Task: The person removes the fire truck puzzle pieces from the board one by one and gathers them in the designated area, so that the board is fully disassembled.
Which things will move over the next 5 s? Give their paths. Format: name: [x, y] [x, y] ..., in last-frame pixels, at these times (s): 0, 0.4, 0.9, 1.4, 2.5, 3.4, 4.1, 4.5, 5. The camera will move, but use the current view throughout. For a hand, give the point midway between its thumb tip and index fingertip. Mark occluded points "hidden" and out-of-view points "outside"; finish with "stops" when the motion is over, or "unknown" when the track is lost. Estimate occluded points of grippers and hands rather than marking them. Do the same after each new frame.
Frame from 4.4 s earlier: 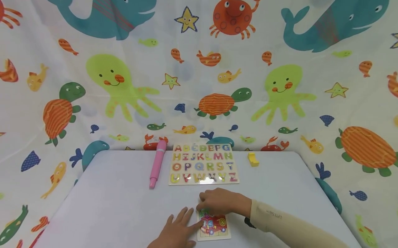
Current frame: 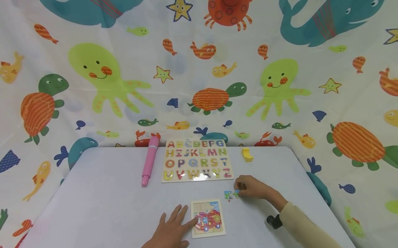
blue sky corner puzzle piece: [215, 206] [215, 206] [215, 206] [214, 205] [249, 192] stops
puzzle piece with truck windshield: [200, 217] [200, 217] [200, 217] [200, 217] [200, 217] [199, 216] [199, 215] [215, 205] [230, 206]
right hand: [234, 193] [218, 199] [208, 208] [211, 206] [244, 193] [194, 218] [193, 218] [212, 205] [227, 206]

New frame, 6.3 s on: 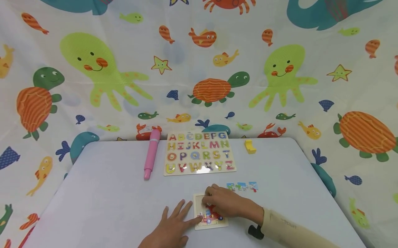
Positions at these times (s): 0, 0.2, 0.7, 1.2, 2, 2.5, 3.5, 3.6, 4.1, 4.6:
puzzle piece with red truck middle: [210, 209] [209, 208] [210, 205] [232, 191] [245, 199] hidden hidden [244, 199] stops
puzzle piece with yellow hose reel: [219, 210] [219, 210] [219, 210] [219, 210] [219, 210] [219, 210] [235, 195] [246, 194] [255, 198] [255, 198]
right hand: [204, 210] [204, 210] [204, 209] [229, 193] [237, 199] [218, 204] [233, 198] [243, 196] [250, 198] [237, 195]

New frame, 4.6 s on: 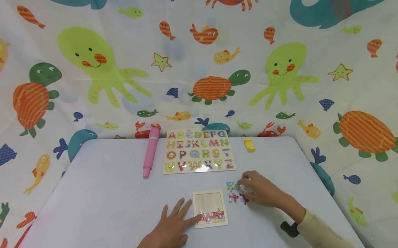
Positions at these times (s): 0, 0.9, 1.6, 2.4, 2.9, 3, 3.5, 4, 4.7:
puzzle piece with truck bumper: [202, 220] [202, 217] [216, 208] [235, 210] hidden hidden hidden hidden [235, 210]
puzzle piece with truck front wheel: [210, 218] [210, 218] [210, 218] [210, 218] [210, 218] [210, 218] [209, 218] [218, 212] [245, 210]
left hand: [191, 229] [191, 237] stops
right hand: [237, 193] [199, 217] [212, 211] [230, 210] [219, 208] [212, 212] [206, 220] [216, 215] [241, 211]

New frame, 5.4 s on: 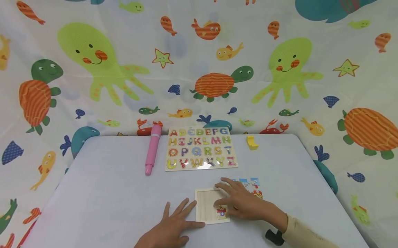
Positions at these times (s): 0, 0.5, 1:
puzzle piece with truck rear wheel: [222, 213] [222, 213] [257, 203]
right hand: [218, 211] [216, 217] [253, 204]

